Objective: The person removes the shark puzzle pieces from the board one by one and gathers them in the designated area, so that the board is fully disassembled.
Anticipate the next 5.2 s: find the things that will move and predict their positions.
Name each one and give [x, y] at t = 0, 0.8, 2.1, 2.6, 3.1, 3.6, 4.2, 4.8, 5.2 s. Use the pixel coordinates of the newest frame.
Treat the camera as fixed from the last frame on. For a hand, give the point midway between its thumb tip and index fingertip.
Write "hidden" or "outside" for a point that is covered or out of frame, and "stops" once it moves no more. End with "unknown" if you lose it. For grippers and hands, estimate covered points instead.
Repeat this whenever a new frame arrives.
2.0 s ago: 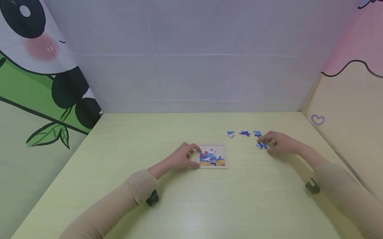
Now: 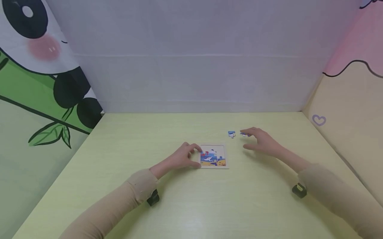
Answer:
white and light blue puzzle piece: [212, 154] [212, 154] [213, 153] [221, 149] [235, 144] [246, 144] [249, 146] stops
right hand: [237, 139] [209, 151] [209, 152] [216, 146] [231, 142] [241, 142] [244, 145] stops

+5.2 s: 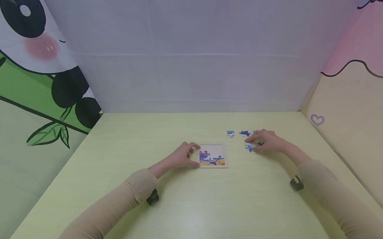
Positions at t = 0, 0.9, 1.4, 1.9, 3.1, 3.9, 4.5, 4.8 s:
red and blue puzzle piece: [204, 154] [204, 154] [204, 154] [204, 154] [205, 152] [219, 146] [231, 144] [233, 146]
right hand: [244, 145] [222, 139] [205, 149] [202, 154] [202, 152] [215, 145] [227, 144] [230, 146]

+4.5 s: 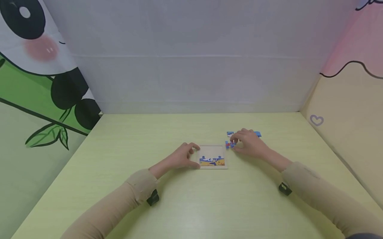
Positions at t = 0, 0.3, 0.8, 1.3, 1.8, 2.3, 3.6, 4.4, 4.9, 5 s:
right hand: [226, 145] [230, 147] [230, 148] [230, 147] [230, 147] [229, 147] [214, 161] stops

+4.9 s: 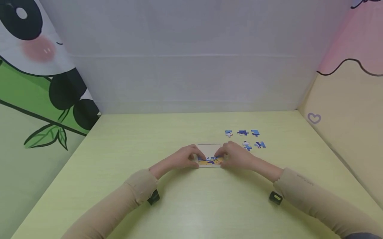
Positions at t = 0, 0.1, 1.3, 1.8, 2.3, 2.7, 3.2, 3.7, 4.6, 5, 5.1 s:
orange and blue corner puzzle piece: [218, 160] [218, 160] [258, 160] [268, 160] stops
right hand: [212, 161] [213, 160] [252, 160] [261, 160] [261, 160] [260, 159] [250, 157] [216, 153] [206, 161] stops

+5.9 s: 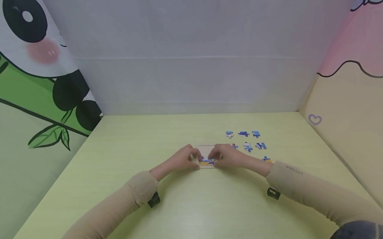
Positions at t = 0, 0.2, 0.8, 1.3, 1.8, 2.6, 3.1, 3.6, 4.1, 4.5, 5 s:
blue, white and yellow edge puzzle piece: [211, 162] [211, 162] [212, 161] [223, 158] [241, 158] [252, 162] stops
right hand: [206, 162] [206, 162] [207, 160] [219, 157] [237, 156] [248, 162] [248, 162] [248, 161] [234, 150] [216, 147] [205, 152]

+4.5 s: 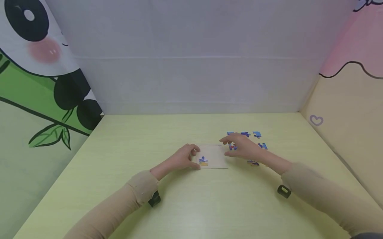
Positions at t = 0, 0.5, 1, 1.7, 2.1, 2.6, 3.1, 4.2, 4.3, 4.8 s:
sandy yellow and blue corner puzzle piece: [203, 162] [203, 162] [204, 162] [205, 160] [206, 160] [207, 160] [209, 158] [213, 157] [214, 156] [222, 158]
right hand: [217, 147] [205, 153] [200, 160] [200, 161] [202, 159] [203, 157] [203, 156] [207, 156] [209, 156] [216, 157]

